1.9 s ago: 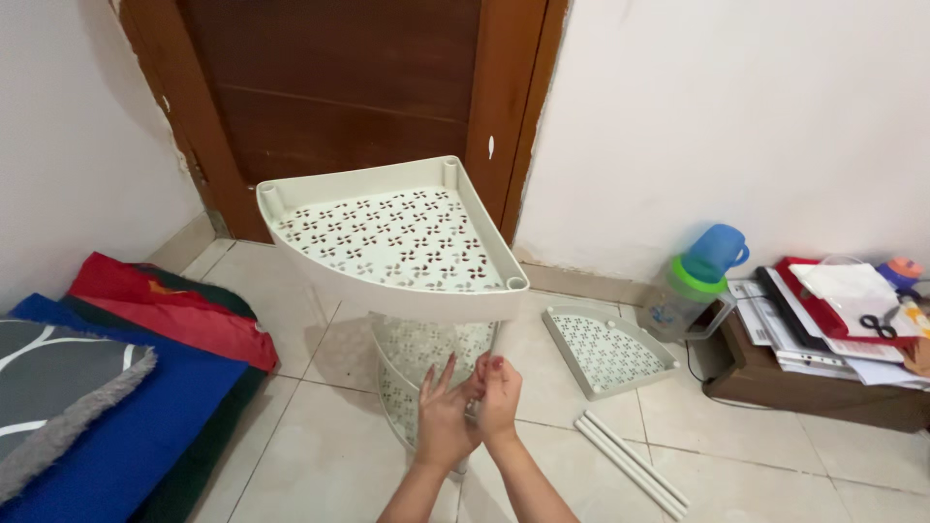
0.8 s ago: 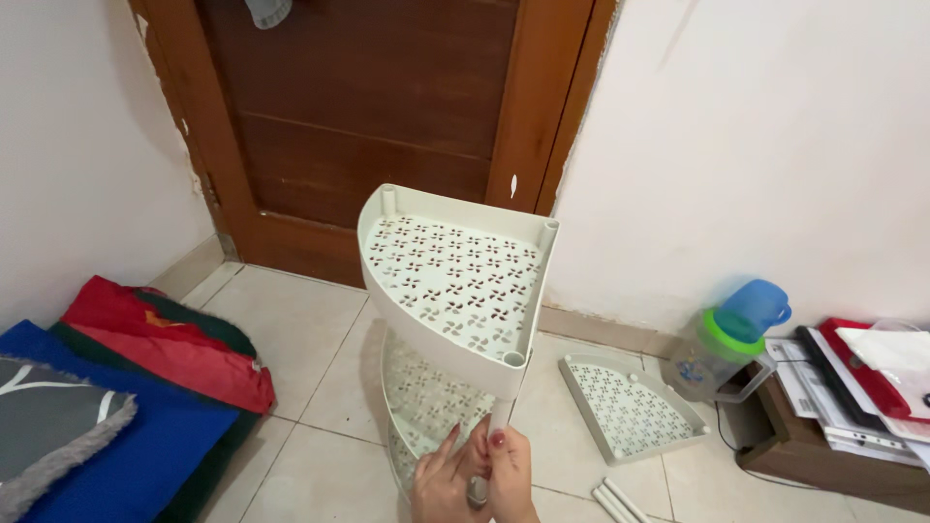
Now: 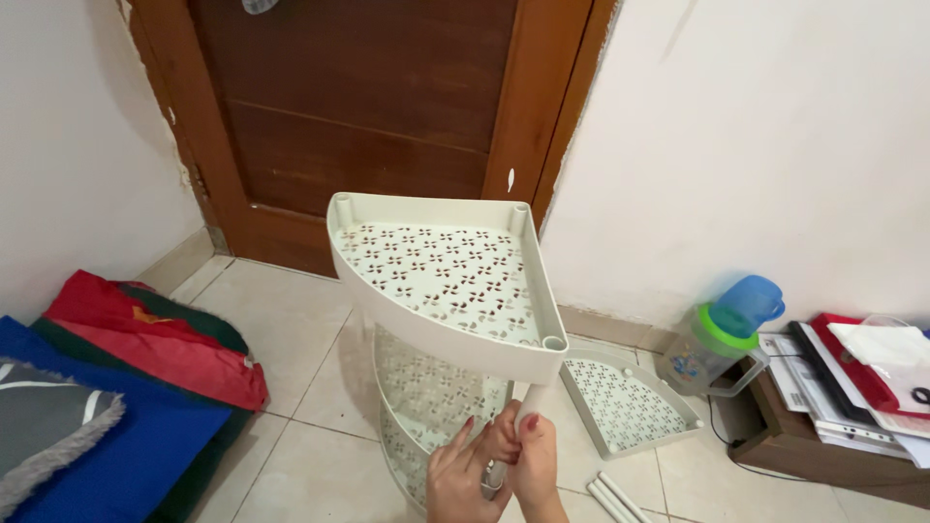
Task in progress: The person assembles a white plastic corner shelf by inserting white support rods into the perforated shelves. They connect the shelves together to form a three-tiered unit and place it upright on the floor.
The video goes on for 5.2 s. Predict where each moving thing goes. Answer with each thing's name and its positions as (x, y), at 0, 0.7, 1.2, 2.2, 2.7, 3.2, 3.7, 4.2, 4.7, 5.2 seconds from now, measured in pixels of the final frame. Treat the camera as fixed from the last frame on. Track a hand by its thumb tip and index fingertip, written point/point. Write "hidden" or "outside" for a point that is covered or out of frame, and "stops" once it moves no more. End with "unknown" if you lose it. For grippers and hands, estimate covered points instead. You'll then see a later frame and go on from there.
white perforated corner tray: (443, 279) (341, 327) (599, 138) (652, 284) (611, 360) (560, 409) (570, 425) (552, 424) (575, 429) (552, 413)
white corner tray with three rods: (436, 389) (429, 446) (421, 374) (319, 364) (309, 399) stops
white perforated corner tray: (407, 465) (407, 465) (407, 465) (365, 470) (348, 458) stops
white plastic rod: (529, 407) (504, 416) (586, 340) (715, 471) (741, 485) (678, 488) outside (666, 512) stops
white plastic rod: hidden (270, 426) (496, 214) (556, 370) (586, 512) outside outside outside outside outside
left hand: (506, 474)/(495, 431) (494, 469)/(486, 438) (494, 464)/(475, 423) (386, 462)/(355, 399) (598, 415)/(612, 354) (559, 441)/(529, 407) (569, 450)/(534, 419) (558, 439)/(518, 415) (567, 461)/(525, 422) (555, 430)/(514, 408)
right hand: (538, 418)/(510, 440) (530, 403)/(506, 434) (606, 336)/(565, 359) (747, 422)/(703, 468) (733, 456)/(709, 486) (677, 501)/(678, 491) outside/(653, 496) outside/(585, 514) (579, 520)/outside outside/(601, 516)

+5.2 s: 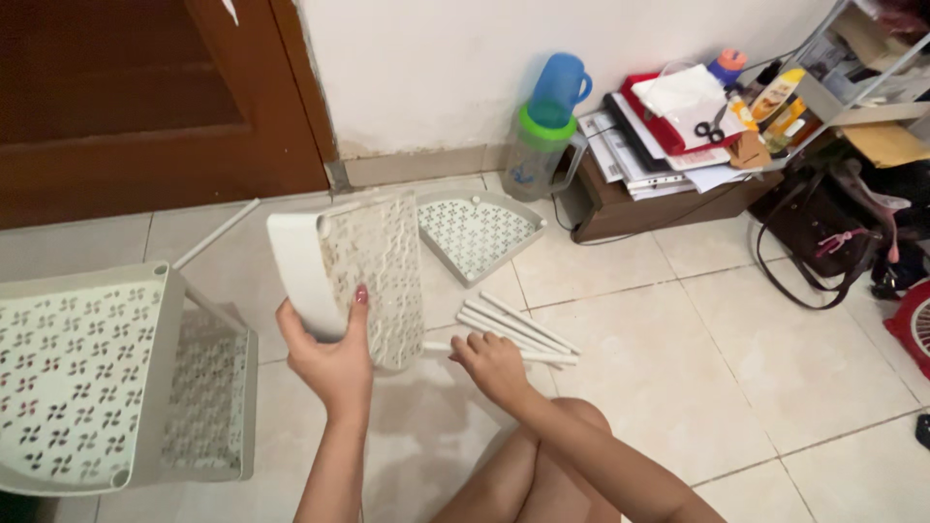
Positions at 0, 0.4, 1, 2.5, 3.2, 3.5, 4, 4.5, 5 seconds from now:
white perforated corner tray: (353, 279) (403, 267) (310, 241) (483, 290) (484, 228) (473, 226) (484, 222) stops
white plastic rod: (501, 353) (492, 356) (554, 323) hidden (526, 325) stops
white plastic rod: (218, 232) (218, 232) (218, 232) (218, 232) (218, 232) (218, 232) (218, 232) (218, 232) (163, 207)
left hand: (360, 295)/(309, 289) (388, 301)/(337, 282) (323, 292)/(271, 289) (389, 273)/(418, 224) (460, 264)/(437, 243) (452, 264)/(421, 248) (324, 253)/(282, 237) (280, 295)/(219, 248) (283, 297)/(243, 245)
right hand: (454, 357)/(459, 346) (468, 343)/(472, 359) (535, 316)/(527, 296) (555, 291)/(536, 299) (508, 256)/(512, 273) (499, 248)/(513, 268) (382, 246)/(391, 242) (281, 284)/(249, 235) (281, 273)/(213, 236)

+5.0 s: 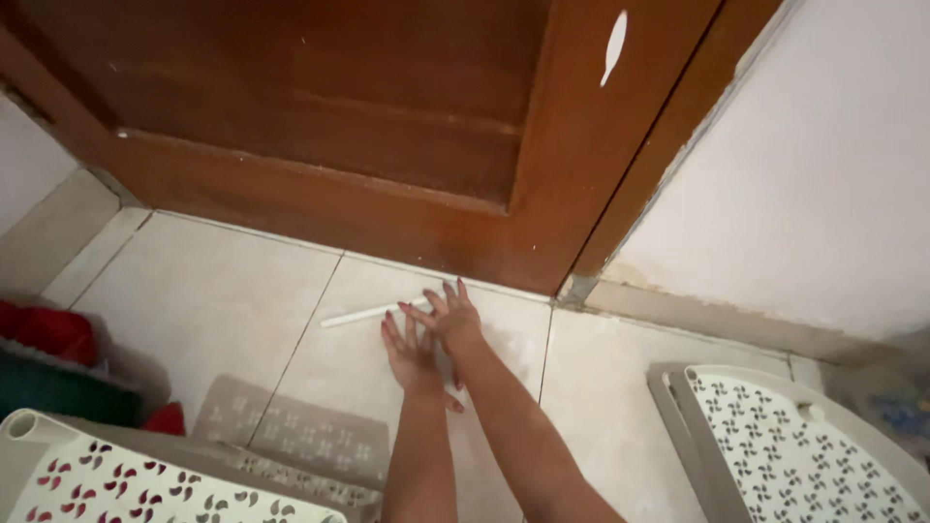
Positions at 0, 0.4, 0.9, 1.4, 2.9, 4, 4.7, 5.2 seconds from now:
white corner tray with three rods: (145, 482) (145, 482) (145, 482) (145, 482) (145, 482) (484, 442) (591, 442) outside
white perforated corner tray: (305, 484) (305, 484) (305, 484) (305, 484) (305, 484) (434, 497) (506, 517) outside
white plastic rod: (378, 311) (399, 334) outside outside hidden outside stops
left hand: (452, 418)/(429, 326) (455, 409)/(406, 345) outside/(498, 498) outside outside outside outside outside
right hand: (457, 378)/(402, 302) (453, 398)/(426, 345) outside outside outside outside outside outside

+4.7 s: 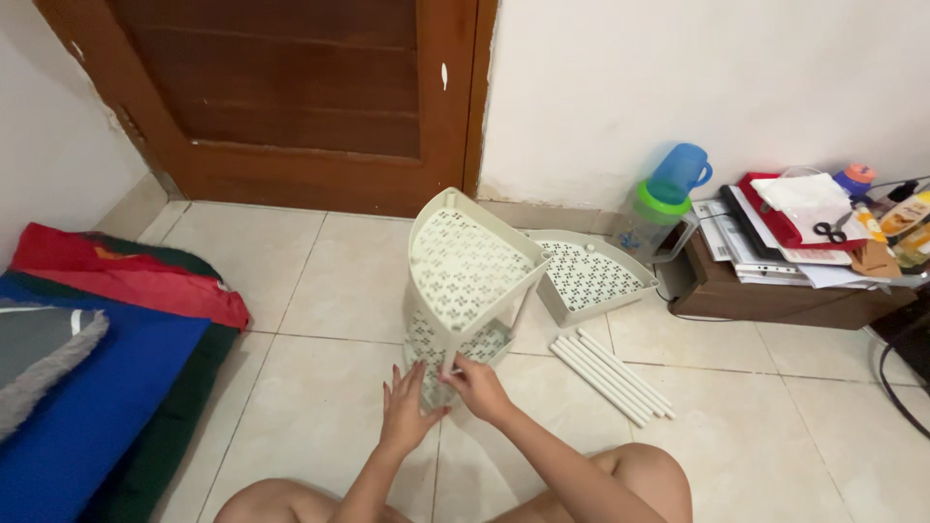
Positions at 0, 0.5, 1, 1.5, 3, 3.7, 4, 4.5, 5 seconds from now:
white corner tray with three rods: (468, 264) (501, 300) (502, 306) (510, 314) (520, 310) (523, 318) (518, 310) (516, 335) (517, 307)
white perforated corner tray: (443, 356) (388, 363) (383, 350) (386, 341) (395, 334) (393, 333) (390, 333) (396, 362) (389, 319)
left hand: (447, 407)/(419, 359) (409, 346)/(406, 334) (418, 371)/(402, 316) (402, 370)/(402, 316) (407, 369)/(410, 322) (406, 365)/(407, 315) (413, 381)/(406, 306) (412, 312)/(389, 326) (411, 373)/(380, 350)
right hand: (445, 375)/(446, 363) (466, 312)/(461, 309) (459, 354)/(465, 341) (411, 353)/(423, 350) (424, 361)/(440, 356) (428, 355)/(438, 353) (430, 368)/(433, 340) (503, 297)/(532, 299) (517, 360)/(545, 356)

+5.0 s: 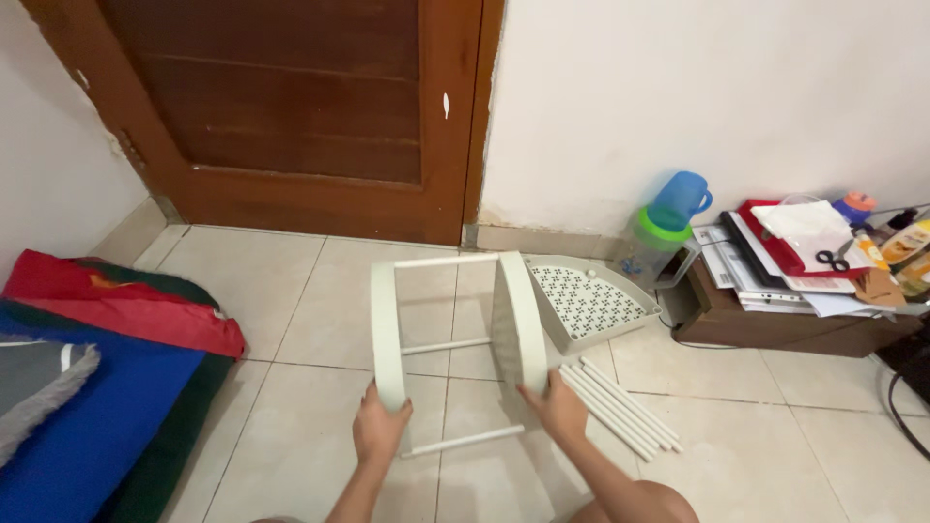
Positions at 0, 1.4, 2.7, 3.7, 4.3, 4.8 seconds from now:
white corner tray with three rods: (517, 331) (535, 344) (532, 411) (524, 313) (525, 371) (519, 361)
white perforated corner tray: (387, 341) (387, 333) (386, 405) (377, 334) (389, 398) (387, 402)
left hand: (410, 401)/(377, 376) (400, 331)/(386, 291) (407, 347)/(379, 295) (405, 400)/(356, 366) (426, 469)/(378, 427) (419, 408)/(379, 347)
right hand: (517, 387)/(546, 382) (410, 312)/(425, 312) (434, 334)/(437, 293) (542, 349)/(564, 321) (527, 442)/(555, 408) (443, 382)/(451, 329)

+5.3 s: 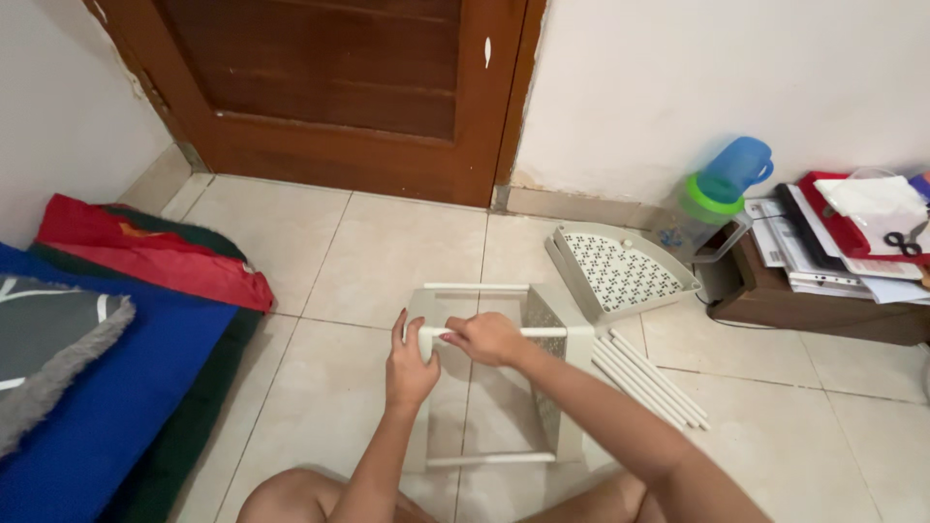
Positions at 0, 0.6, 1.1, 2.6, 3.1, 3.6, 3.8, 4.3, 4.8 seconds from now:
white corner tray with three rods: (559, 378) (597, 398) (540, 367) (452, 346) (452, 346) (454, 346) (451, 356) (465, 337) (399, 347)
white perforated corner tray: (420, 378) (381, 367) (350, 364) (606, 176) (641, 225) (615, 277) (621, 277) (626, 259) (626, 259)
left hand: (435, 354)/(421, 318) (368, 349)/(342, 327) (322, 354)/(290, 330) (560, 226)/(487, 190) (557, 360)/(539, 331) (522, 361)/(515, 355) (512, 369)/(509, 366) (548, 357)/(534, 333) (485, 421)/(423, 368)
right hand: (446, 339)/(454, 333) (486, 327)/(495, 318) (430, 317)/(439, 306) (685, 290)/(662, 293) (734, 240)/(726, 255) (693, 274)/(691, 284) (701, 271)/(712, 266) (517, 373)/(515, 354) (493, 355)/(487, 355)

